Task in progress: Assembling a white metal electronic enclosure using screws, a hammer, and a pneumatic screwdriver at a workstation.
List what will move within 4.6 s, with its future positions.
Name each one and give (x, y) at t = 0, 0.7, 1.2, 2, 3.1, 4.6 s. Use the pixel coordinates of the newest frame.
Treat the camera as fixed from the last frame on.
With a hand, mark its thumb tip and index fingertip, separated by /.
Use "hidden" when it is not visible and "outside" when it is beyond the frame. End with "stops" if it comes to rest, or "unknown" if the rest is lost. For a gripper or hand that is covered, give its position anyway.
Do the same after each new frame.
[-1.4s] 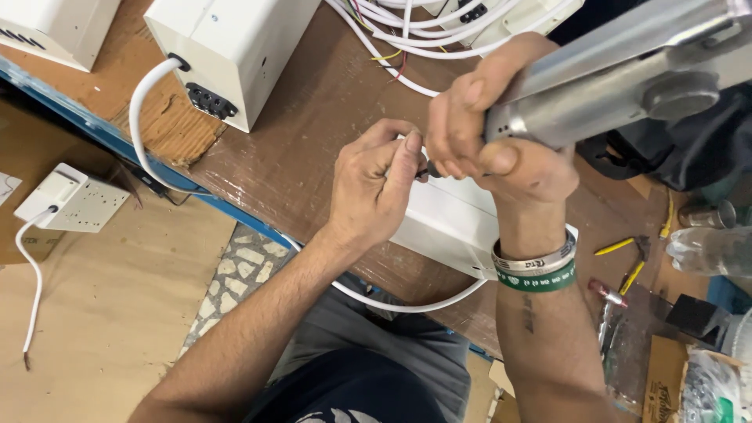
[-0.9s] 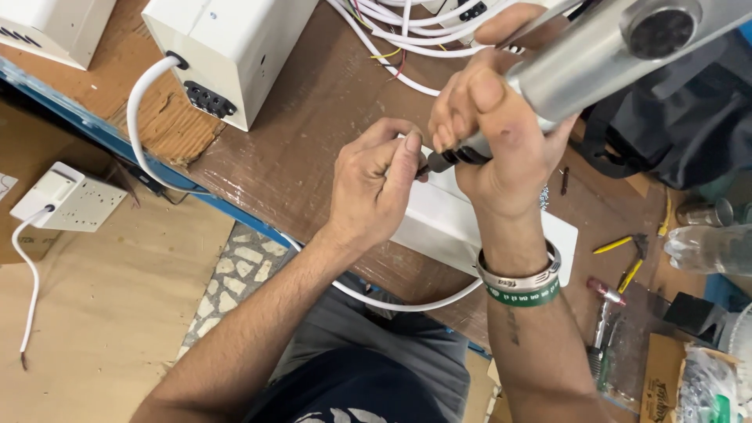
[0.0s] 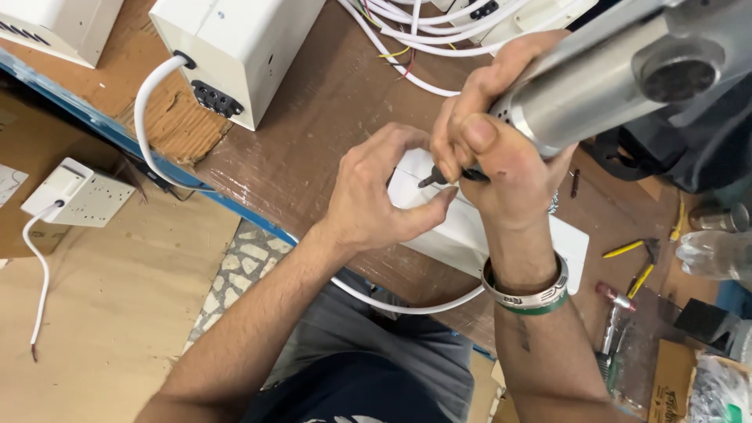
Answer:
white metal enclosure with power cord: (476, 226) (469, 232) (466, 234) (461, 230) (495, 244) (460, 276)
silver pneumatic screwdriver: (587, 92) (563, 116) (555, 113) (544, 116) (620, 368) (587, 333)
left hand: (444, 194)/(430, 154) (436, 191)/(426, 145) (435, 196)/(423, 152) (432, 192)/(422, 142) (404, 187)/(431, 158) (375, 251)/(371, 200)
right hand: (468, 121)/(503, 74) (421, 151)/(459, 87) (419, 153)/(456, 98) (413, 152)/(451, 95) (594, 384)/(631, 383) (479, 372)/(536, 286)

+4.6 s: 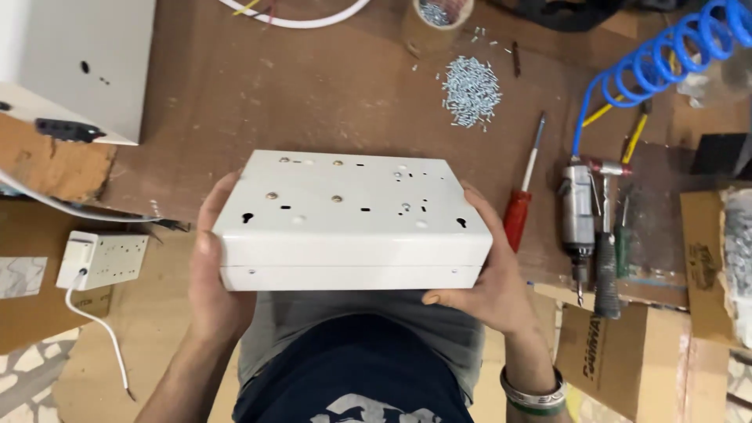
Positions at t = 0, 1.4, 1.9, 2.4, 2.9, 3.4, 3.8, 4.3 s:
white metal enclosure with power cord: (355, 221) (365, 248) (359, 216) (367, 130) (348, 110) (343, 98) (327, 99) (308, 109)
left hand: (210, 237)/(234, 178) (281, 237)/(263, 186) (222, 187)/(241, 164) (266, 80)/(251, 53) (261, 45)/(241, 9) (451, 103)/(435, 71) (432, 111)/(422, 75) (410, 108)/(398, 74)
right hand: (420, 308)/(459, 197) (446, 281)/(451, 247) (500, 219)/(472, 239) (483, 182)/(469, 141) (455, 176)/(459, 127) (432, 191)/(434, 175) (440, 166)/(440, 152) (426, 175)/(426, 164)

